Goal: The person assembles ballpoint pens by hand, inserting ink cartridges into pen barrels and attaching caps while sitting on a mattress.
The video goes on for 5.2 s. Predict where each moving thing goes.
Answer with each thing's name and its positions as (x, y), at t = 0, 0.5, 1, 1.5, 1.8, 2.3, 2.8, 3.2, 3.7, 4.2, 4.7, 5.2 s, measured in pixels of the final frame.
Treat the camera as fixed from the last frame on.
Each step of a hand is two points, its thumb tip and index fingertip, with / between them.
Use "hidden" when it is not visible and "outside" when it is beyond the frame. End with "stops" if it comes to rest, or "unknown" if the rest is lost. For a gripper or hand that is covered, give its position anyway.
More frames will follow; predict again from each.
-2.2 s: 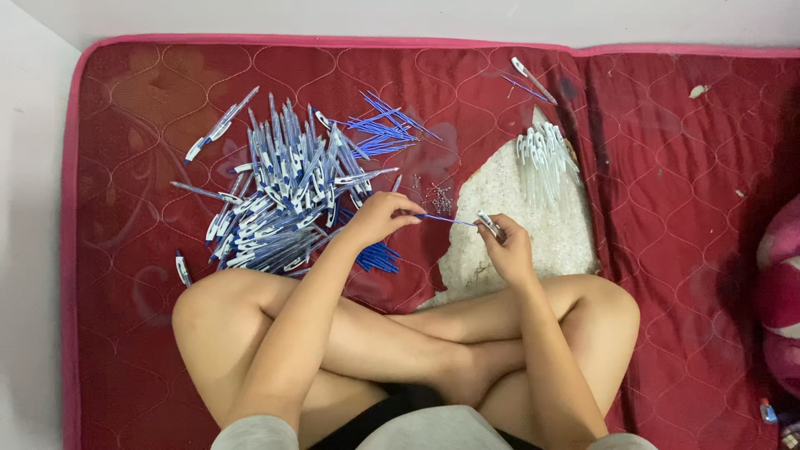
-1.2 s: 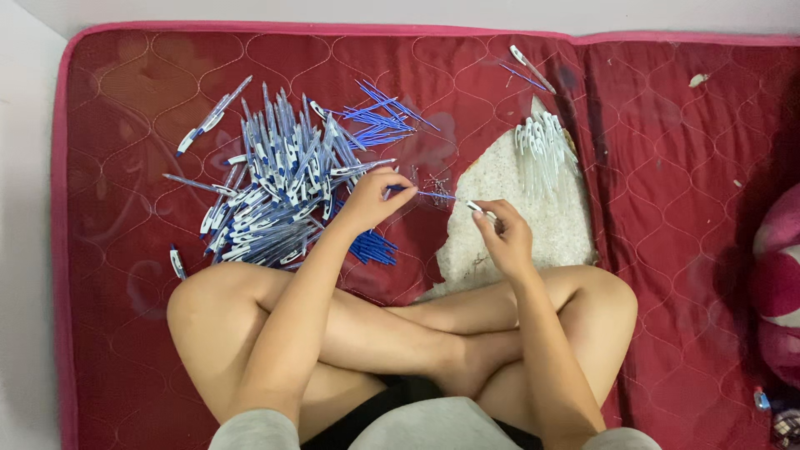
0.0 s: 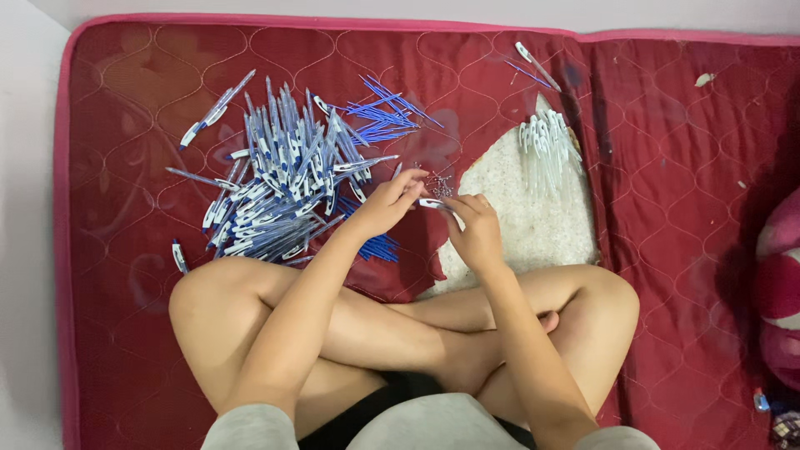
clear pen barrel with white clip: (446, 210) (454, 205) (455, 206) (449, 205) (452, 202) (450, 204) (444, 205) (457, 196) (457, 201) (454, 207) (496, 237) (500, 274)
blue pen cap: (415, 192) (422, 194) hidden hidden hidden hidden hidden hidden hidden hidden (434, 223) (433, 241)
left hand: (419, 185)/(428, 174) (418, 189)/(422, 187) (427, 191)/(418, 210) (424, 185)/(406, 216) (420, 184)/(432, 191) (420, 186)/(406, 202) (420, 186)/(401, 216) (419, 183)/(424, 189) (421, 193)/(420, 202) (424, 189)/(408, 216) (434, 226)/(437, 217) (432, 252)/(415, 272)
right hand: (443, 210)/(440, 201) (446, 209)/(449, 199) (443, 211)/(448, 200) (438, 206)/(440, 200) (444, 208)/(446, 196) (440, 208)/(441, 197) (434, 211)/(435, 202) (446, 202)/(448, 189) (452, 209)/(450, 197) (447, 211)/(445, 201) (484, 241)/(494, 226) (496, 279)/(500, 270)

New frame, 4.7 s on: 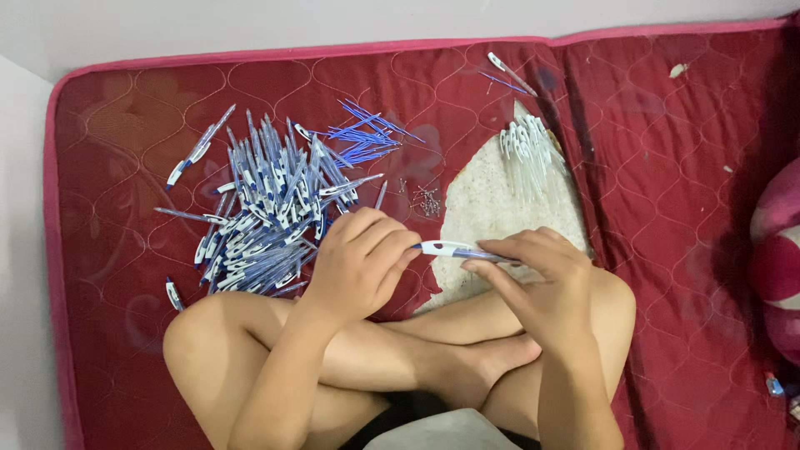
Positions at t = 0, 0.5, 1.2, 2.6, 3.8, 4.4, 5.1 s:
clear pen barrel with white clip: (478, 255) (483, 293) (501, 305) (499, 292) (513, 308) (513, 304) (537, 311)
blue pen cap: (416, 246) (415, 265) (413, 297) (397, 284) (409, 332) (414, 321) (420, 308)
left hand: (416, 250)/(418, 240) (412, 279)/(400, 298) (410, 297)/(410, 297) (398, 288)/(414, 287) (416, 346)/(385, 337) (411, 330)/(394, 329) (420, 313)/(446, 291)
right hand: (466, 260)/(475, 244) (480, 298)/(482, 289) (494, 313)/(497, 304) (534, 309)/(565, 289) (553, 301)/(561, 289) (547, 305)/(558, 286) (585, 311)/(599, 304)

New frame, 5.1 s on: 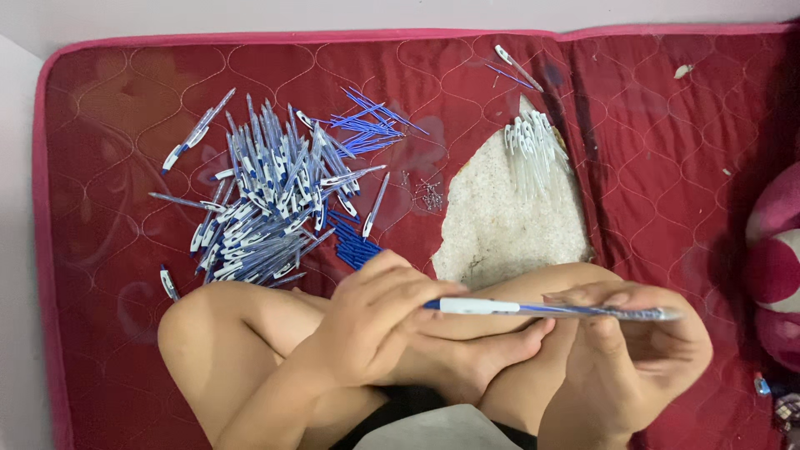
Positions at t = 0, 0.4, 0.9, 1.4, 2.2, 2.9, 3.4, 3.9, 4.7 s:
clear pen barrel with white clip: (552, 310) (552, 318) (540, 307) (534, 308) (375, 184) hidden hidden hidden hidden
clear pen barrel with white clip: hidden hidden hidden hidden hidden (511, 155) (475, 164) (441, 182) (438, 190)
blue pen cap: hidden hidden hidden hidden hidden hidden hidden (410, 220) (399, 202)
left hand: (433, 310)/(459, 287) (421, 306)/(432, 290) (409, 318)/(422, 298) (410, 309)/(414, 295) (352, 204)/(353, 192) (367, 191)/(348, 180) (394, 255)/(383, 246) (408, 225)/(403, 221) (414, 209)/(411, 201)
right hand: (600, 311)/(614, 304) (589, 322)/(607, 320) (581, 307)/(594, 299) (572, 307)/(586, 297) (455, 211)/(461, 189) (509, 177)/(520, 170) (471, 178)/(471, 192) (434, 195)/(441, 202) (420, 203)/(416, 214)

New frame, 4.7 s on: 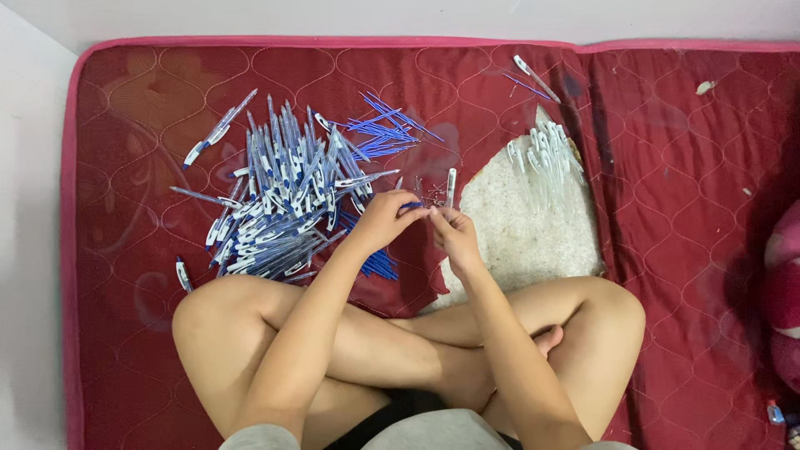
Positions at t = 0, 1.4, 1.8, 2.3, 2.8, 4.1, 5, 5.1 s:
clear pen barrel with white clip: (450, 195) (443, 128) (461, 146) (460, 177) (441, 197) (479, 231) (461, 220) (461, 220)
blue pen cap: (411, 205) hidden (400, 174) (418, 188) hidden (406, 208) hidden hidden
blue ink cartridge: hidden (420, 129) (441, 136) (458, 165) (453, 179) (438, 219) hidden hidden
left hand: (425, 213)/(423, 205) (371, 161)/(383, 159) (403, 181)/(406, 166) (421, 196)/(425, 184) (412, 192)/(421, 193) (428, 215)/(428, 210) (432, 216)/(438, 216) (432, 217)/(436, 216)
right hand: (432, 207)/(427, 217) (429, 142)/(443, 141) (445, 152)/(449, 152) (437, 176)/(434, 175) (420, 198)/(423, 190) (465, 232)/(464, 222) (457, 225)/(460, 217) (458, 226)/(459, 216)

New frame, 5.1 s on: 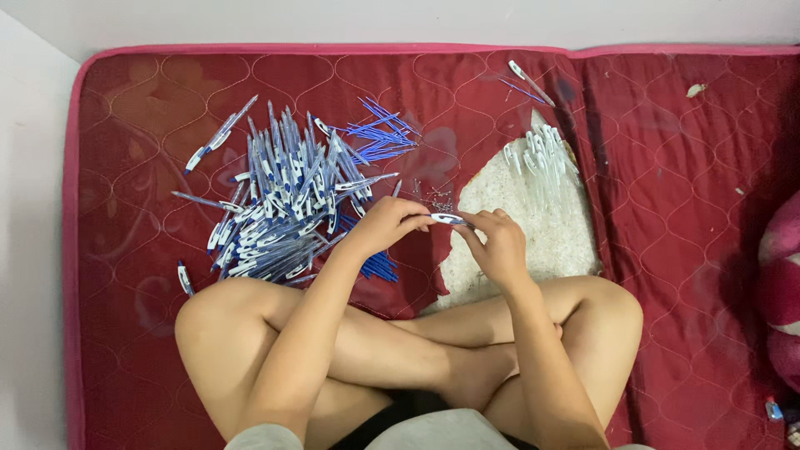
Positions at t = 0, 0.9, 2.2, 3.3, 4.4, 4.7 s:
clear pen barrel with white clip: (459, 221) (285, 157) hidden hidden hidden hidden
clear pen barrel with white clip: hidden hidden (471, 149) (449, 187) (452, 185) (455, 181)
left hand: (431, 219)/(434, 218) (263, 174)/(268, 180) (399, 188)/(399, 183) (425, 201)/(424, 196) (416, 190)/(423, 190) (421, 196)/(426, 197)
right hand: (456, 227)/(457, 218) (505, 195)/(521, 172) (452, 170)/(449, 171) (433, 197)/(433, 195) stops

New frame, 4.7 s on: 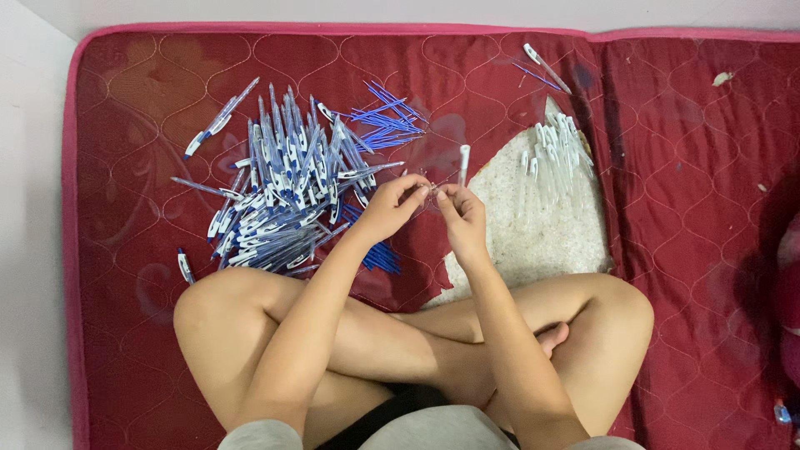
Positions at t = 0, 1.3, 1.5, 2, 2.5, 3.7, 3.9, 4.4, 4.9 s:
clear pen barrel with white clip: (462, 171) (471, 168) (461, 176) (445, 197) (451, 205) (453, 216) (454, 226) (431, 165) (411, 142)
left hand: (426, 187)/(432, 188) (428, 202)/(431, 197) (433, 192)/(437, 189) (422, 181)/(422, 174) (427, 197)/(429, 193) (430, 206)/(431, 202) (429, 215)/(430, 203) (398, 239)/(398, 240) (424, 244)/(421, 234)
right hand: (440, 192)/(435, 191) (454, 189)/(447, 193) (445, 198)/(439, 203) (450, 201)/(442, 227) (457, 214)/(452, 233) (460, 223)/(452, 225) (457, 230)/(446, 229) (407, 167)/(426, 169) (407, 149)/(411, 141)

